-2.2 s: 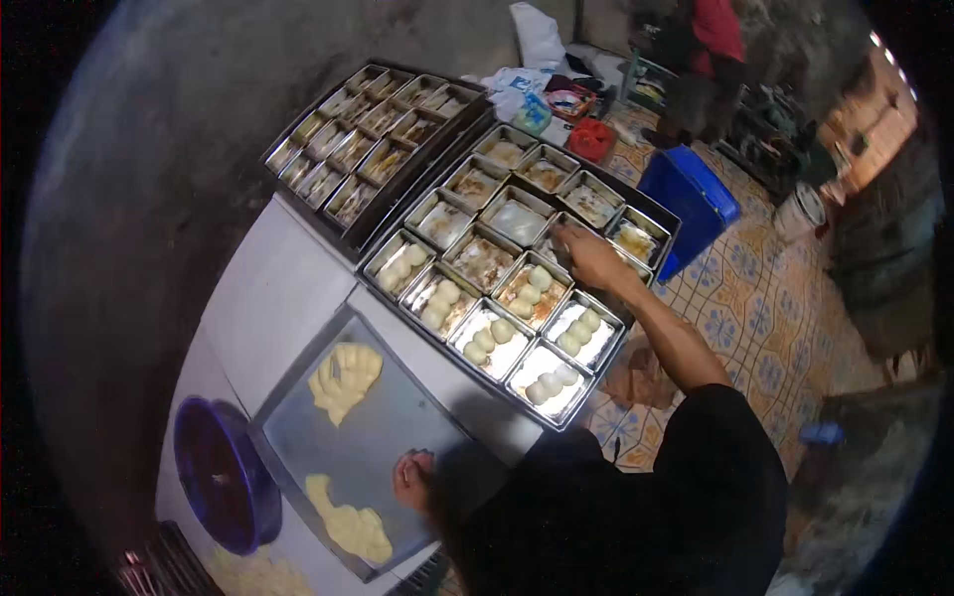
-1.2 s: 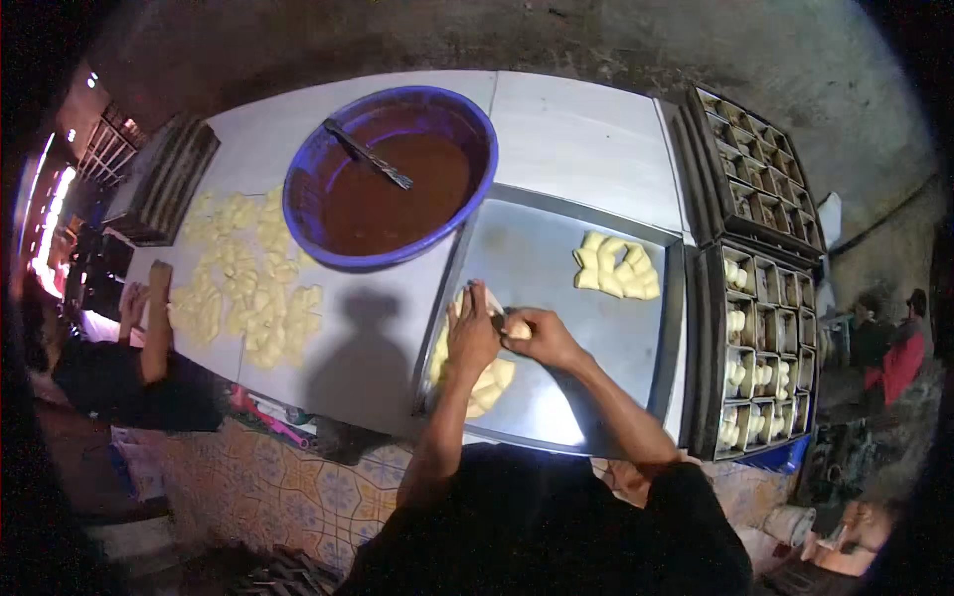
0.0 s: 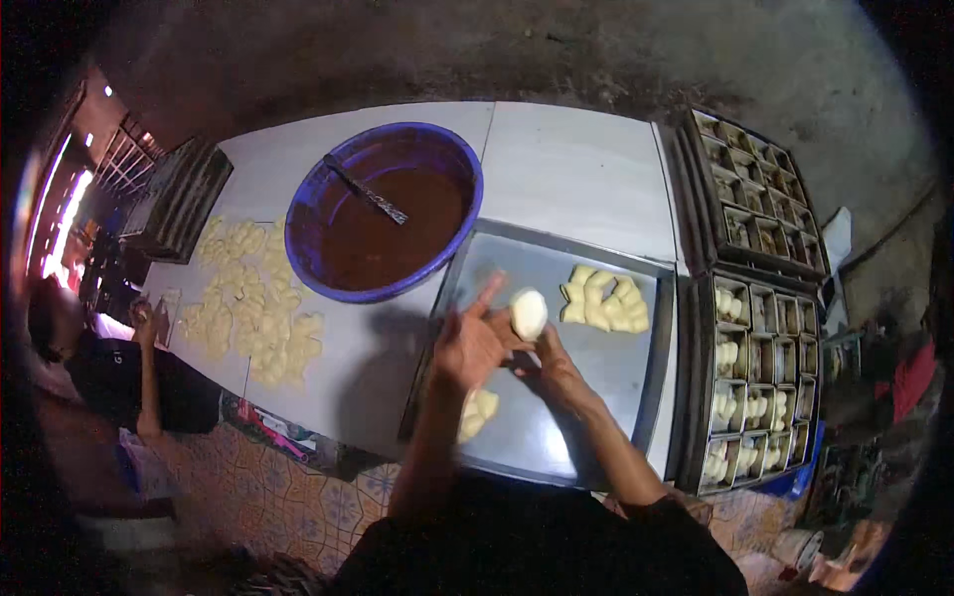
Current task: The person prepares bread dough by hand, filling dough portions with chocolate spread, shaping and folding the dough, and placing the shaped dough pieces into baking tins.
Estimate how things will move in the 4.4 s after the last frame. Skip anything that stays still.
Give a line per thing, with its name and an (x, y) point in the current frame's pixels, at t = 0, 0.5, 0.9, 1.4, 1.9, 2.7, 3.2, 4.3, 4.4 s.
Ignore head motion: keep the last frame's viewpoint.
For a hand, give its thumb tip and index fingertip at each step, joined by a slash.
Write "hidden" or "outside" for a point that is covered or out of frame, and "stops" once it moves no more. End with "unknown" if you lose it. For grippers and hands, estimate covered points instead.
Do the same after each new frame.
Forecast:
pale dough piece: (528, 314) (441, 253) (510, 349) (530, 391) (547, 402) (532, 415) (530, 391) hidden hidden
pale dough piece: hidden hidden hidden hidden hidden hidden hidden (518, 332) (508, 307)
left hand: (447, 308)/(506, 276) (453, 221)/(444, 222) (513, 355)/(472, 321) (529, 393)/(498, 352) (536, 417)/(530, 382) (527, 415)/(494, 371) (449, 408)/(431, 377) (438, 322)/(494, 312) (432, 290)/(483, 282)
right hand: (558, 360)/(531, 310) (546, 344)/(544, 320) (532, 355)/(526, 348) (551, 387)/(560, 358) (556, 410)/(546, 392) (539, 404)/(541, 377) (542, 387)/(535, 373) (508, 394)/(517, 334) (511, 392)/(522, 329)

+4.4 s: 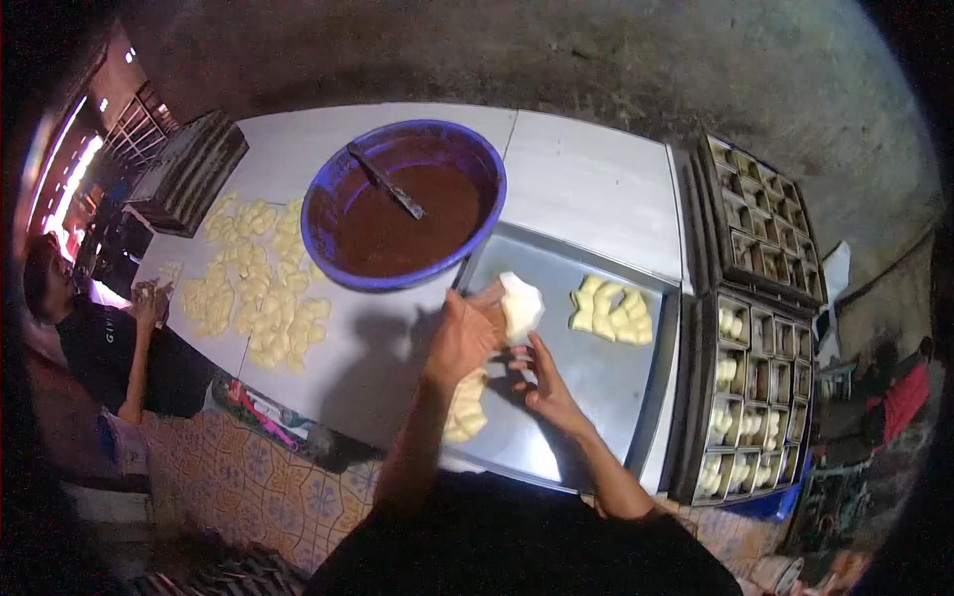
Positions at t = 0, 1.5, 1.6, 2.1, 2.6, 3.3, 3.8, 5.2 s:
pale dough piece: (520, 307) (531, 421) (529, 420) (525, 384) hidden hidden hidden (530, 385)
pale dough piece: hidden hidden hidden hidden (509, 383) (534, 381) (435, 265) (524, 408)
left hand: (447, 284)/(497, 281) (531, 409)/(517, 380) (530, 417)/(516, 385) (450, 387)/(449, 376) (477, 363)/(457, 321) (464, 363)/(522, 355) (443, 222)/(437, 250) (507, 405)/(498, 384)
right hand: (516, 392)/(529, 332) (529, 408)/(528, 381) (523, 424)/(514, 395) (534, 386)/(524, 367) (503, 392)/(498, 369) (510, 394)/(511, 351) (531, 369)/(544, 329) (528, 409)/(517, 383)

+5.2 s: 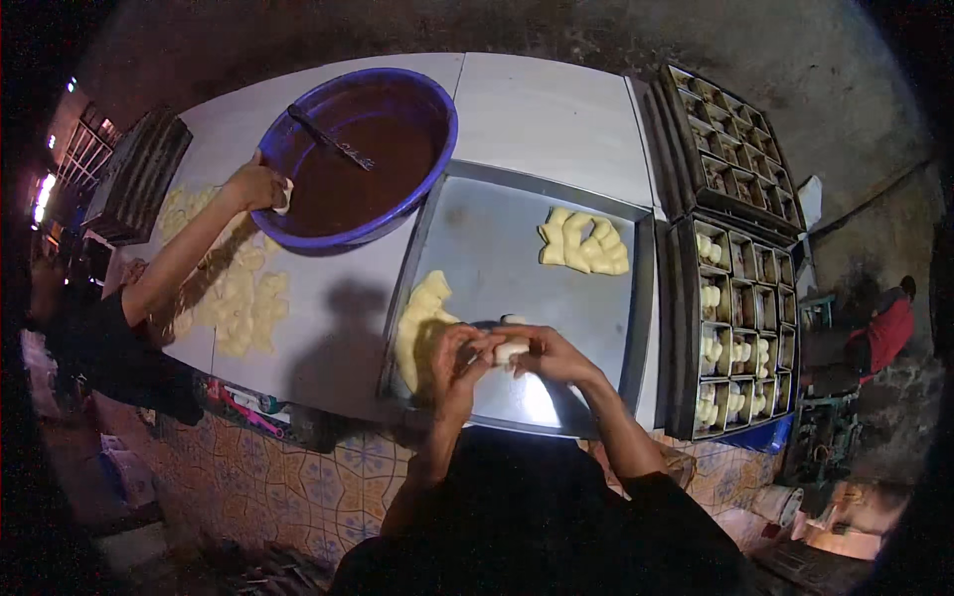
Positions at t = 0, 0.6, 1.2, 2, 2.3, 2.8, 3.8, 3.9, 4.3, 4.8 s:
pale dough piece: (508, 352) hidden hidden hidden hidden hidden (515, 309) stops
pale dough piece: hidden hidden (535, 317) (443, 200) (419, 169) (499, 298) (538, 344) stops
pale dough piece: hidden hidden hidden hidden hidden hidden hidden hidden (481, 335) (509, 344)
left hand: (489, 349)/(478, 328) (434, 331)/(418, 305) (515, 320)/(508, 292) (380, 149)/(389, 172) (407, 152)/(419, 197) (503, 316)/(496, 292) (425, 348)/(423, 332) (419, 350)/(417, 331) (451, 351)/(423, 307) (505, 329)/(513, 305)
right hand: (513, 352)/(498, 326) (482, 294)/(468, 267) (531, 314)/(530, 284) (513, 316)/(516, 255) (517, 294)/(522, 256) (512, 318)/(508, 299) (545, 347)/(540, 310) (525, 345)/(511, 315) (487, 340)/(487, 329) (539, 354)/(538, 328)

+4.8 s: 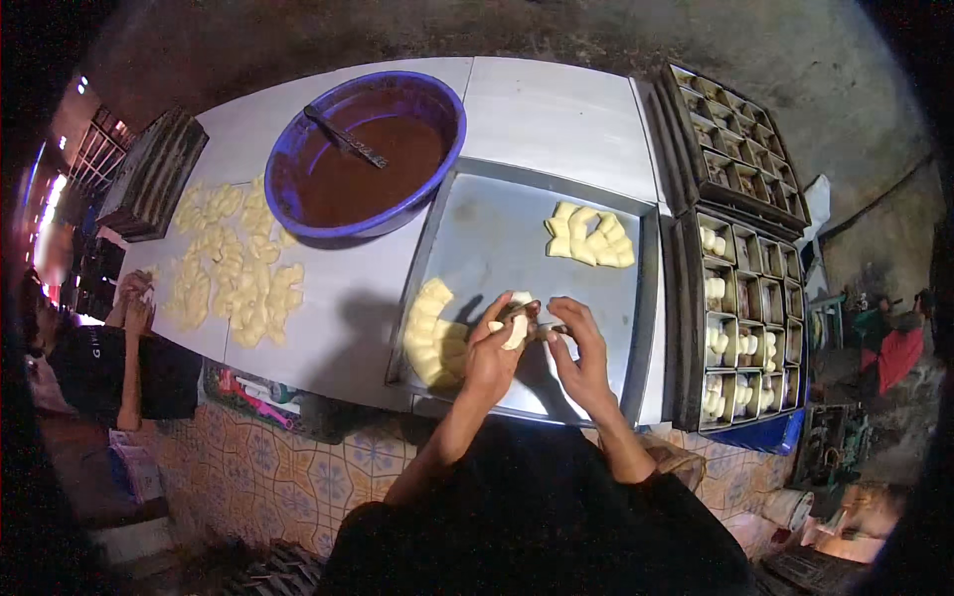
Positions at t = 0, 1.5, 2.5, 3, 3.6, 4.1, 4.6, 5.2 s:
pale dough piece: (513, 331) (503, 237) (533, 349) (545, 322) hidden hidden hidden hidden
pale dough piece: hidden hidden hidden hidden (474, 321) (528, 312) (485, 209) (502, 261)
left hand: (508, 316)/(516, 293) (432, 186)/(482, 211) (533, 348)/(522, 324) (437, 337)/(437, 331) (458, 334)/(422, 297) (524, 314)/(521, 305) (407, 182)/(474, 182) (437, 212)/(489, 230)
right hand: (541, 337)/(540, 312) (525, 270)/(515, 259) (534, 348)/(527, 328) (562, 318)/(545, 304) (475, 326)/(464, 310) (545, 294)/(532, 285) (543, 288)/(526, 249) (519, 269)/(509, 261)

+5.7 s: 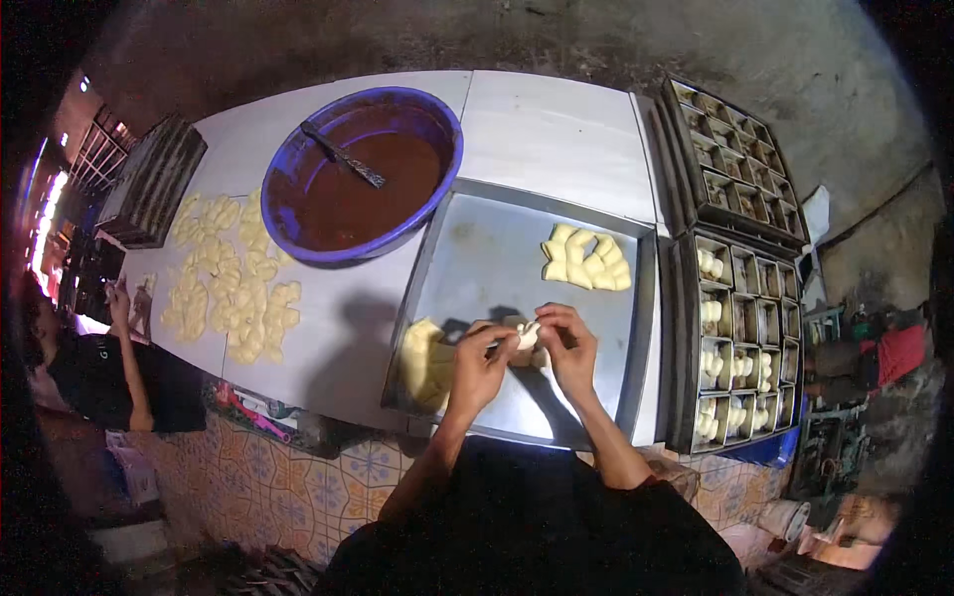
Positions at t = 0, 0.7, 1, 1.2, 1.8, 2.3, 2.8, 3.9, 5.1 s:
pale dough piece: (513, 324) (513, 324) (513, 324) (513, 324) (513, 324) (513, 324) (516, 319) hidden (734, 260)
pale dough piece: (534, 353) (534, 353) (534, 353) (529, 357) (675, 378) (732, 317) (740, 332) stops
pale dough piece: hidden (540, 344) (540, 344) (538, 345) (661, 359) (732, 308) (740, 319) stops
pale dough piece: (526, 335) (550, 325) (540, 334) (540, 330) (660, 340) (730, 301) (739, 307) stops
left hand: (515, 337)/(513, 326) (501, 352)/(496, 336) (438, 351)/(437, 347) (427, 362)/(425, 356) (500, 353)/(499, 342) (474, 363)/(466, 352) (473, 371)/(465, 353) (431, 369)/(403, 354) (507, 330)/(522, 314)
right hand: (533, 330)/(534, 320) (545, 341)/(544, 316) (560, 341)/(543, 319) (553, 341)/(558, 310) (686, 343)/(674, 323) (738, 312)/(746, 296) (500, 341)/(502, 312) (682, 287)/(685, 263) (529, 364)/(544, 324)

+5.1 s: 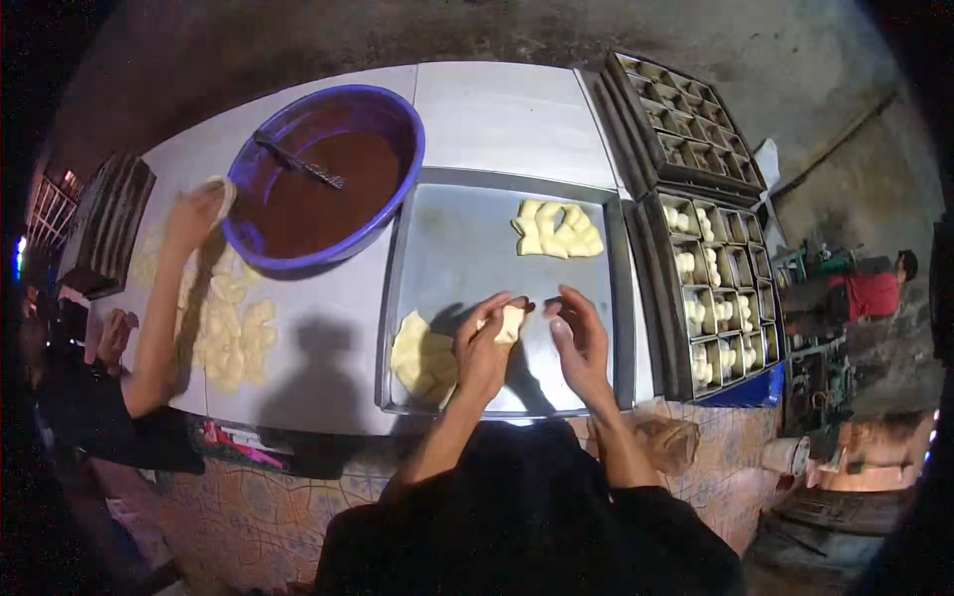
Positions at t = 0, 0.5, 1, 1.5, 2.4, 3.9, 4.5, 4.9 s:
pale dough piece: (510, 323) (506, 330) (389, 180) (456, 265) (501, 352) (503, 326) (503, 326) hidden
pale dough piece: hidden hidden hidden hidden hidden (473, 345) (523, 337) (483, 337)
left hand: (501, 306)/(512, 289) (506, 324)/(504, 325) (364, 156)/(382, 179) (413, 217)/(452, 230) (503, 336)/(494, 335) (461, 329)/(461, 315) (471, 327)/(467, 310) (464, 323)/(478, 313)
right hand: (532, 335)/(540, 293) (526, 296)/(504, 286) (524, 289)/(529, 240) (491, 281)/(480, 272) (508, 331)/(501, 325) (588, 322)/(590, 283) (519, 316)/(515, 306) (525, 338)/(522, 317)

